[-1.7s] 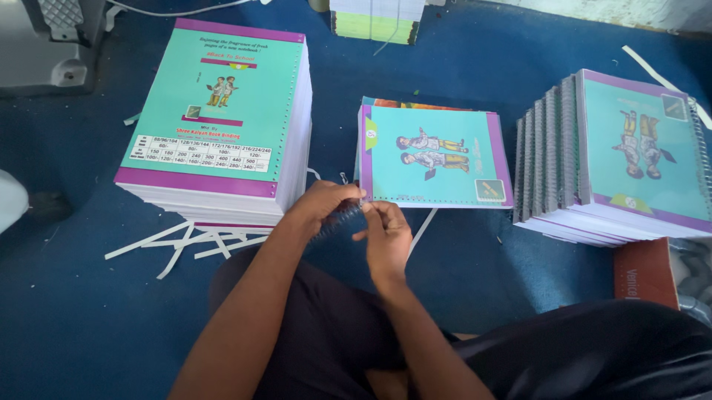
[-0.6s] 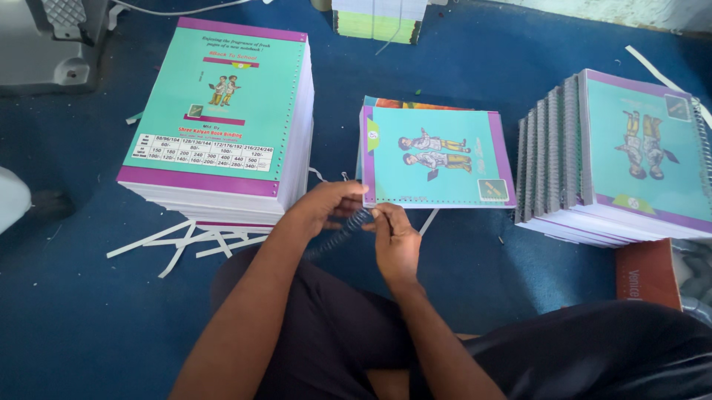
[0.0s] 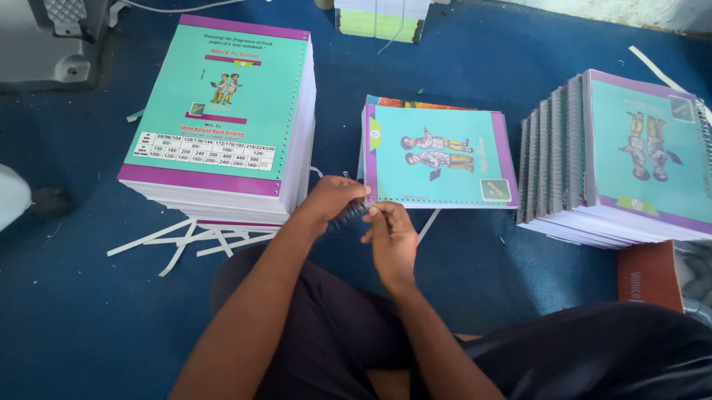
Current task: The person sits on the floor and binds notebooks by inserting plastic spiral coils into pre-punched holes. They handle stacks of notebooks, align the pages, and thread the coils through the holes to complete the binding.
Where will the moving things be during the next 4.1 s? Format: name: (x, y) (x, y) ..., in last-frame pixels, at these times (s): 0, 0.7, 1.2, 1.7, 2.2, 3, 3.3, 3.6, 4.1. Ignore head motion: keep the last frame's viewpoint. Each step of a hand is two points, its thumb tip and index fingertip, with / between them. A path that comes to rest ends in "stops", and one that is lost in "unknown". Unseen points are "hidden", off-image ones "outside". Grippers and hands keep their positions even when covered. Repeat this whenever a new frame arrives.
teal and purple punched notebook: (439, 157) (441, 157) (440, 156) (440, 156) (436, 161) (439, 161) (441, 156) (442, 154) (472, 101)
clear plastic spiral coil: (346, 217) (345, 219) (346, 218) (340, 230) (352, 239) stops
left hand: (366, 188)/(367, 195) (368, 189)/(367, 199) (368, 188)/(369, 194) (367, 188)/(368, 192) (364, 185)/(365, 198) (375, 174)/(372, 179) (381, 147)/(376, 166) (385, 144)/(383, 153) (396, 119)/(395, 107)
right hand: (373, 211)/(372, 209) (365, 208)/(366, 211) (372, 208)/(369, 207) (361, 230)/(361, 220) (482, 200)/(481, 214) (504, 163)/(512, 172) (505, 151)/(513, 162) (496, 151)/(498, 160) (522, 131)/(533, 111)

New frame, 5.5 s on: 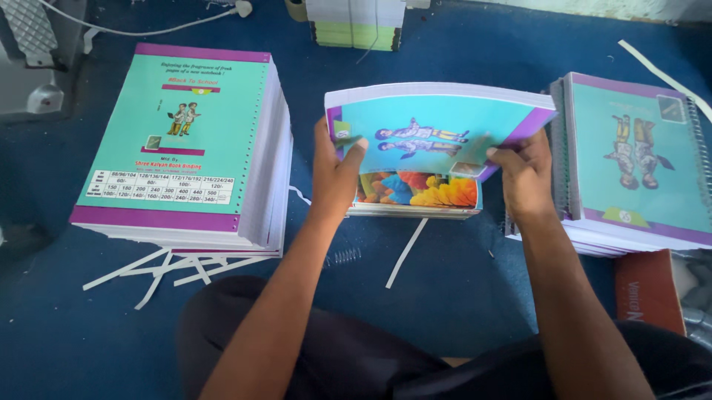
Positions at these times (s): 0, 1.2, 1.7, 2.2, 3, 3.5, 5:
teal and purple punched notebook: (434, 131) (428, 135) (429, 147) (423, 160) (418, 166) (417, 166) (409, 173)
left hand: (363, 141)/(348, 113) (357, 144)/(352, 132) (365, 151)/(362, 148) (364, 160)/(362, 160) (364, 165)/(358, 165) (365, 163)/(335, 156) (335, 224)/(330, 210)
right hand: (494, 148)/(502, 122) (485, 150)/(487, 135) (490, 151)/(488, 138) (477, 153)/(478, 143) (470, 165)/(484, 149) (470, 162)/(495, 131) (378, 232)/(387, 207)

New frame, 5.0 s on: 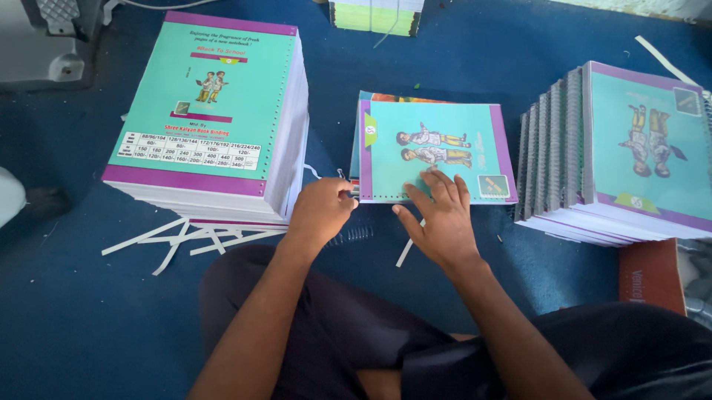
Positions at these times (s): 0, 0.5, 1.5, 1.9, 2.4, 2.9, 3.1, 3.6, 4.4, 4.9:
clear plastic spiral coil: (347, 236) (347, 236) (347, 236) (348, 238) (343, 235) (321, 216) stops
left hand: (355, 202)/(350, 189) (356, 198)/(356, 192) (342, 196)/(344, 187) (348, 237)/(340, 217) (352, 248)/(348, 233) (340, 214)/(344, 194) (347, 220)/(347, 199) (360, 219)/(347, 201) (354, 211)/(353, 199) (356, 201)/(352, 199)
right hand: (398, 211)/(409, 188) (400, 210)/(411, 187) (396, 213)/(406, 200) (372, 250)/(382, 236) (369, 241)/(369, 239) (366, 228)/(361, 223) (368, 224)/(364, 217) (370, 219)/(365, 210) (367, 217)/(363, 212) (367, 210)/(362, 207)

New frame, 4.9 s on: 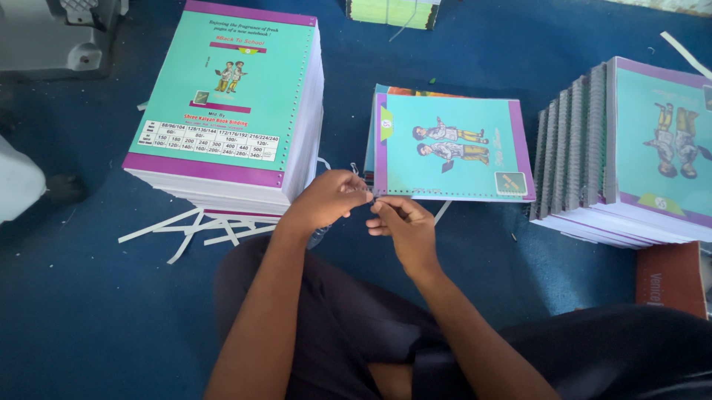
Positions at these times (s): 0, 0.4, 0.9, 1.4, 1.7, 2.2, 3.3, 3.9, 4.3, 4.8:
clear plastic spiral coil: (336, 211) (336, 212) (340, 217) (341, 216) (345, 213) (345, 212) (347, 210) stops
left hand: (369, 195)/(364, 193) (367, 194)/(363, 196) (377, 180)/(372, 199) stops
right hand: (380, 205)/(374, 202) (378, 203)/(373, 202) (381, 199)/(375, 203) (381, 197)/(374, 203) (381, 195)/(372, 200) (378, 194)/(372, 200) (380, 193)/(374, 200) (384, 196)/(378, 202) (383, 194)/(377, 200) (384, 189)/(376, 199)

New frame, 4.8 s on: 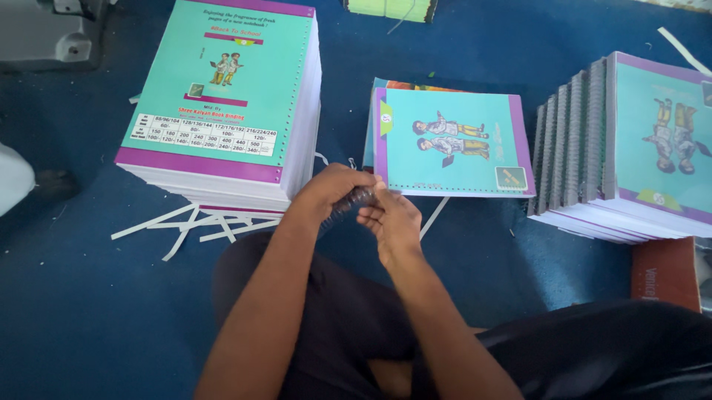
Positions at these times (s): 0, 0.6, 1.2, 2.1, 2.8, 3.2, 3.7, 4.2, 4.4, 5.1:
teal and purple punched notebook: (452, 141) (451, 142) (451, 139) (453, 137) (452, 132) (458, 126) stops
clear plastic spiral coil: (348, 203) (350, 203) (352, 203) (352, 200) (362, 151) (349, 163) (356, 162) (353, 159) (348, 163) (348, 166)
left hand: (376, 178)/(375, 187) (374, 175)/(372, 187) (373, 174)/(370, 187) (376, 167)/(370, 181) (387, 158)/(396, 137) (399, 131)/(412, 119) (406, 123)/(412, 121) (406, 130)/(407, 123) (408, 131)/(405, 129) (394, 144)/(405, 129)
right hand: (382, 185)/(374, 194) (383, 191)/(373, 194) (383, 189)/(374, 195) (389, 184)/(388, 167) (396, 164)/(396, 151) (406, 148)/(407, 135) (408, 145)/(408, 137) (405, 147)/(406, 138) stops

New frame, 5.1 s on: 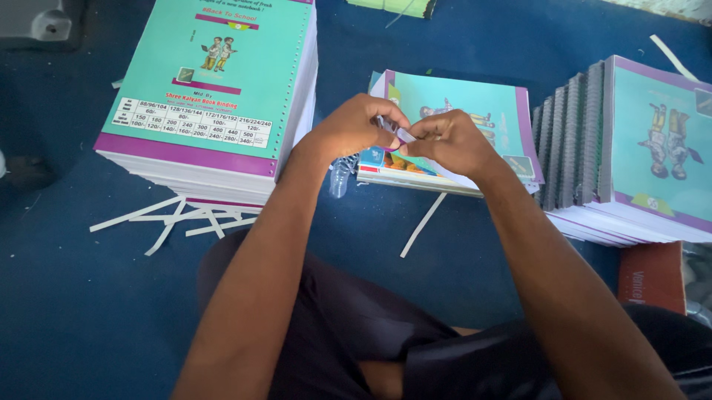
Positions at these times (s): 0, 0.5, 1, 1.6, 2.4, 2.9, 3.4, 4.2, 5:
teal and purple punched notebook: (462, 127) (461, 127) (458, 129) (454, 137) stops
clear plastic spiral coil: (347, 163) (344, 165) (346, 165) (350, 202) (351, 212) (348, 204) stops
left hand: (395, 143)/(406, 128) (401, 142)/(404, 132) (396, 151)/(398, 138) (380, 164)/(368, 180) (380, 166)/(373, 183) (379, 170)/(373, 182) stops
right hand: (405, 151)/(405, 141) (403, 153)/(405, 142) (400, 158)/(401, 148) (389, 188)/(386, 175) (386, 194)/(391, 191) (381, 193)/(380, 191) (383, 192)/(380, 195) (381, 197)/(377, 195) (376, 199)/(374, 199)

